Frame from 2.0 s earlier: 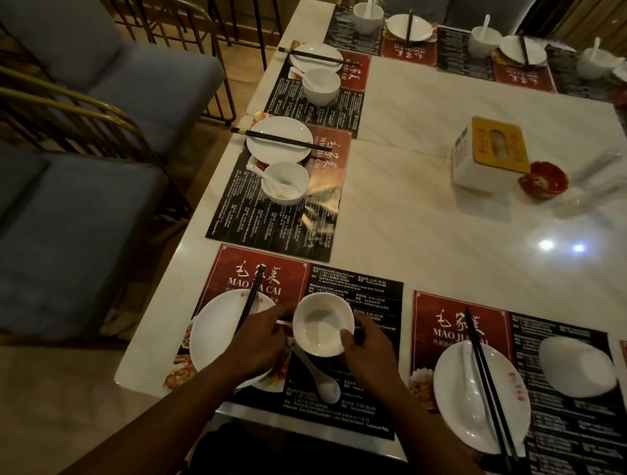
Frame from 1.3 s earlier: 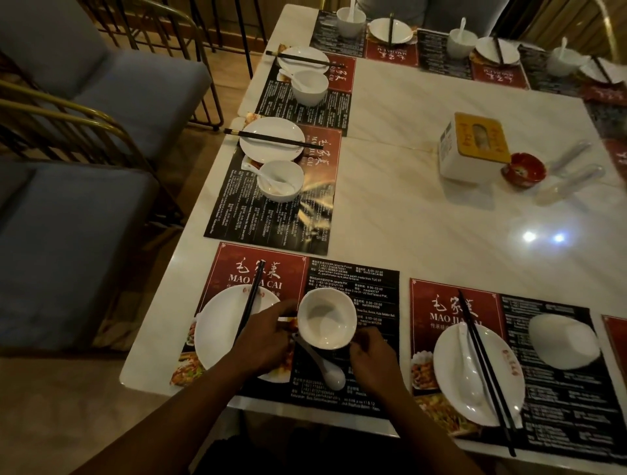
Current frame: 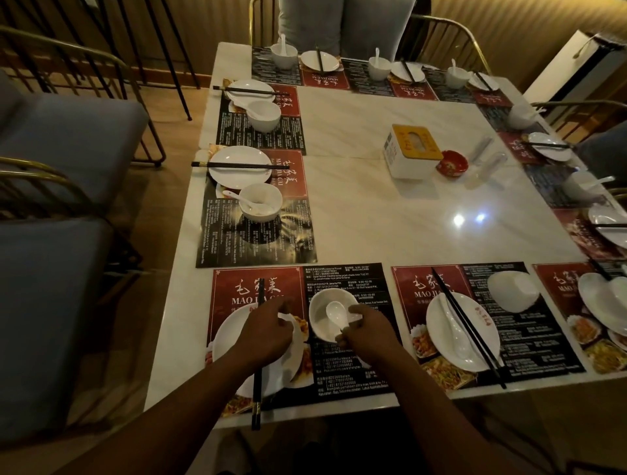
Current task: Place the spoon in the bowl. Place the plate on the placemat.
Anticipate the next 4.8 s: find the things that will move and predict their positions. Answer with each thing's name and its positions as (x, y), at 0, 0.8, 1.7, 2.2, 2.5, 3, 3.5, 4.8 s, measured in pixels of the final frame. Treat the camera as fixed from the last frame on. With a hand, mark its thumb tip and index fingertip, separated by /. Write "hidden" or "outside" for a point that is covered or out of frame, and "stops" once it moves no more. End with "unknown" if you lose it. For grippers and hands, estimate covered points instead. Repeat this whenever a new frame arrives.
white ceramic soup spoon: (340, 318) (328, 319) (338, 326) (338, 333) stops
left hand: (284, 322)/(294, 304) (290, 315)/(293, 293) (315, 318)/(316, 300) (313, 323)/(314, 301) (314, 324)/(313, 302) (313, 326)/(318, 304) (268, 329)/(263, 313) (220, 365)/(210, 352)
right hand: (342, 338)/(345, 313) (332, 335)/(335, 320) (346, 352)/(350, 338) (354, 342)/(359, 337) (359, 315)/(357, 296) (360, 322)/(356, 305) (339, 353)/(348, 309) (360, 329)/(355, 311)

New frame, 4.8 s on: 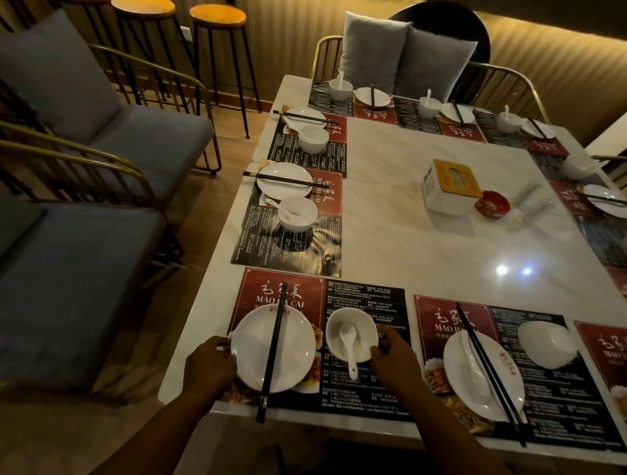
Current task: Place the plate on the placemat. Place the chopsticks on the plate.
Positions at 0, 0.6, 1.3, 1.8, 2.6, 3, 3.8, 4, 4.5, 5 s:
white plate with red lettering: (484, 375) (484, 375) (484, 375) (484, 375) (484, 375) (484, 375) (484, 375) (484, 375) (484, 376) (470, 386)
pair of black chopsticks: (491, 372) (491, 372) (491, 372) (491, 372) (499, 366) (497, 374) (541, 369) (543, 373) hidden hidden
white ceramic soup spoon: (476, 373) (476, 373) (476, 373) (476, 373) (467, 358) (460, 358) (400, 356) (396, 351) (395, 384) (395, 384)
left hand: (235, 354)/(229, 341) (239, 355)/(230, 344) (306, 299)/(310, 296) (434, 319)/(436, 311) (477, 362)/(462, 347) (471, 363)/(459, 350) (415, 364)/(408, 352) (409, 364)/(406, 354) (455, 344)/(455, 329) (436, 369)/(432, 357)
right hand: (372, 347)/(371, 329) (371, 348)/(371, 328) (422, 360)/(421, 353) (510, 366)/(512, 360) (509, 377)/(505, 368) (498, 381)/(495, 370) (534, 377)/(542, 374) (531, 378)/(536, 376) (519, 385)/(507, 361) (500, 366)/(491, 356)

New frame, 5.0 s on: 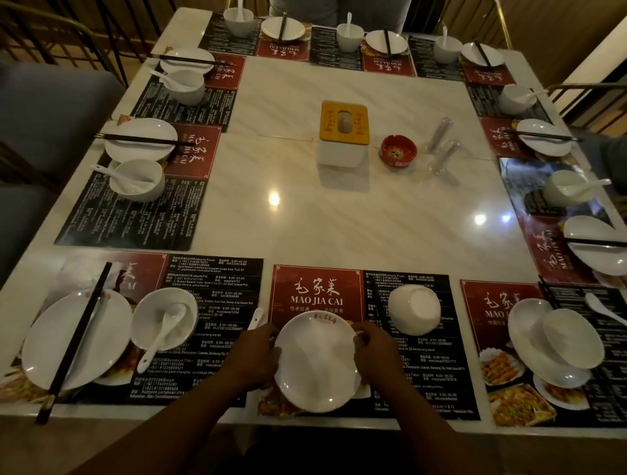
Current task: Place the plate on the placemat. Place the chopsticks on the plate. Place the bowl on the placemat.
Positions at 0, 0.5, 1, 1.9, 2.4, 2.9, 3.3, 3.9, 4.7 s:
pair of black chopsticks: hidden hidden hidden (359, 350) (321, 351) (321, 352) (322, 353) (323, 360) (323, 360)
left hand: (281, 346)/(283, 333) (279, 348)/(280, 336) (279, 345)/(280, 333) (265, 331)/(264, 314) (261, 329)/(263, 311) (254, 328)/(256, 320) (252, 330)/(249, 329) (259, 334)/(263, 317) (363, 323)/(370, 296)
right hand: (355, 337)/(348, 327) (352, 336)/(346, 320) (358, 333)/(354, 326) (349, 361)/(357, 356) (315, 363)/(325, 355) (313, 370)/(326, 359) (316, 372)/(329, 360) (345, 369)/(350, 363) (392, 316)/(417, 281)

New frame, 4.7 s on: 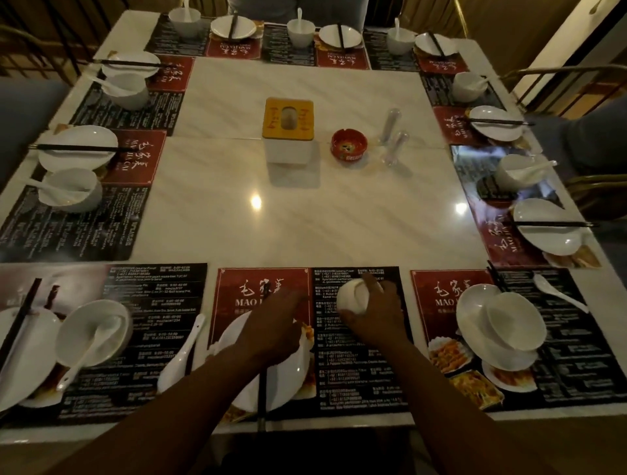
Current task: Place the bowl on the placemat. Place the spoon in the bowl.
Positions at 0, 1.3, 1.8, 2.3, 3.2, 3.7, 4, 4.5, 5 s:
white ceramic soup spoon: (180, 358) (180, 358) (167, 378) (205, 338) (350, 332) (348, 330) (349, 336) (349, 336) (350, 344)
small white bowl: (357, 300) (344, 317) (342, 319) (345, 317) (345, 317) (345, 317) (345, 317) (348, 324) (346, 328)
left hand: (303, 322)/(309, 294) (322, 316)/(319, 303) (220, 339)/(215, 331) (199, 351)/(196, 346) (286, 311)/(296, 295) (292, 314)/(295, 298) (309, 320)/(317, 304) (321, 350)/(331, 319) (297, 346)/(306, 319)
right hand: (339, 312)/(365, 275) (368, 308)/(354, 294) (340, 308)/(337, 295) (290, 326)/(286, 318) (357, 348)/(355, 336) (349, 342)/(357, 335) (380, 317)/(382, 315) (372, 327)/(366, 309) (361, 365)/(372, 349)

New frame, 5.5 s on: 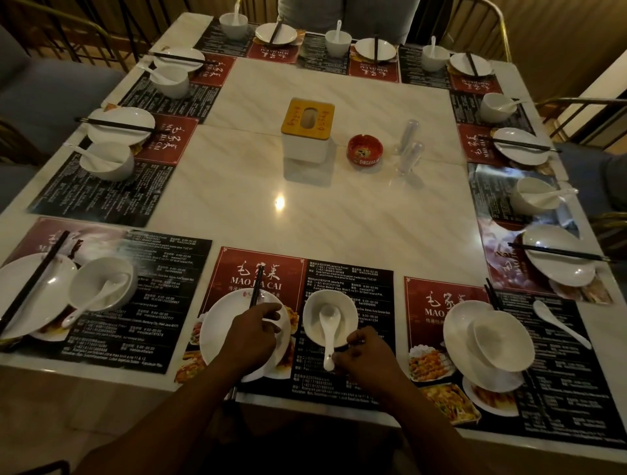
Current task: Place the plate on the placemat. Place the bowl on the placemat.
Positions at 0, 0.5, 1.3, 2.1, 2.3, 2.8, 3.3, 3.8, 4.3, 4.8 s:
small white bowl: (503, 341) (503, 341) (503, 341) (503, 341) (503, 341) (499, 336) (586, 362) (592, 365) stops
pair of black chopsticks: (495, 297) (495, 297) (495, 297) (495, 297) (495, 297) (495, 297) (495, 297) (495, 297) (516, 335) (559, 356)
left hand: (266, 326)/(278, 306) (276, 329)/(287, 307) (379, 321)/(391, 310) (478, 322)/(471, 303) (467, 323)/(462, 309) (461, 331)/(457, 316) (489, 330)/(486, 315) (470, 335)/(465, 318) (456, 329)/(450, 311) (452, 327)/(445, 307)
right hand: (336, 358)/(347, 343) (348, 352)/(355, 344) (460, 418)/(466, 415) (549, 340)/(551, 338) (524, 341)/(520, 307) (505, 371)/(499, 301) (576, 384)/(583, 330) (563, 364)/(561, 343) (518, 377)/(522, 354) (553, 387)/(542, 374)

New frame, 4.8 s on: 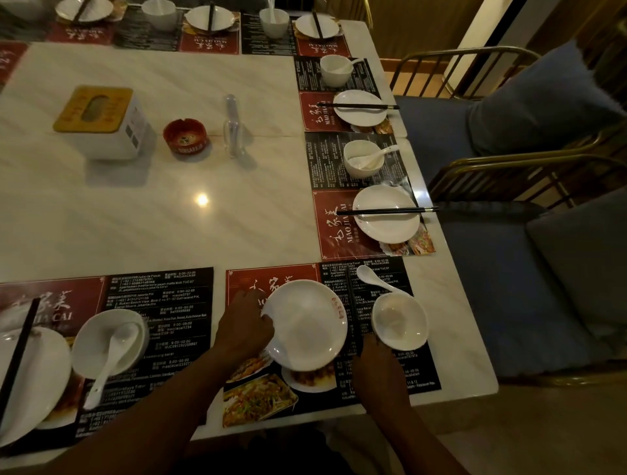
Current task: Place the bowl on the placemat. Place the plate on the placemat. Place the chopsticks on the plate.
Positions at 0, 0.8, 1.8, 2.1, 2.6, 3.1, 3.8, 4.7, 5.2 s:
white plate with red lettering: (304, 324) (295, 335) (283, 359) stops
pair of black chopsticks: (357, 323) (345, 311) (345, 311) (345, 311) (345, 311) (345, 311) (349, 338) (277, 353) (272, 354)
left hand: (268, 316)/(265, 295) (266, 311)/(265, 288) (244, 342)/(243, 323) (242, 343)/(245, 325) (243, 342)/(247, 323) (242, 343)/(247, 323) (250, 334)/(253, 316) stops
right hand: (364, 352)/(358, 341) (327, 348)/(330, 317) (319, 343)/(308, 322) (320, 340)/(308, 321) (322, 343)/(313, 320) (321, 344)/(312, 322) (352, 364)/(356, 350) (286, 369)/(292, 362) (279, 372)/(289, 361)

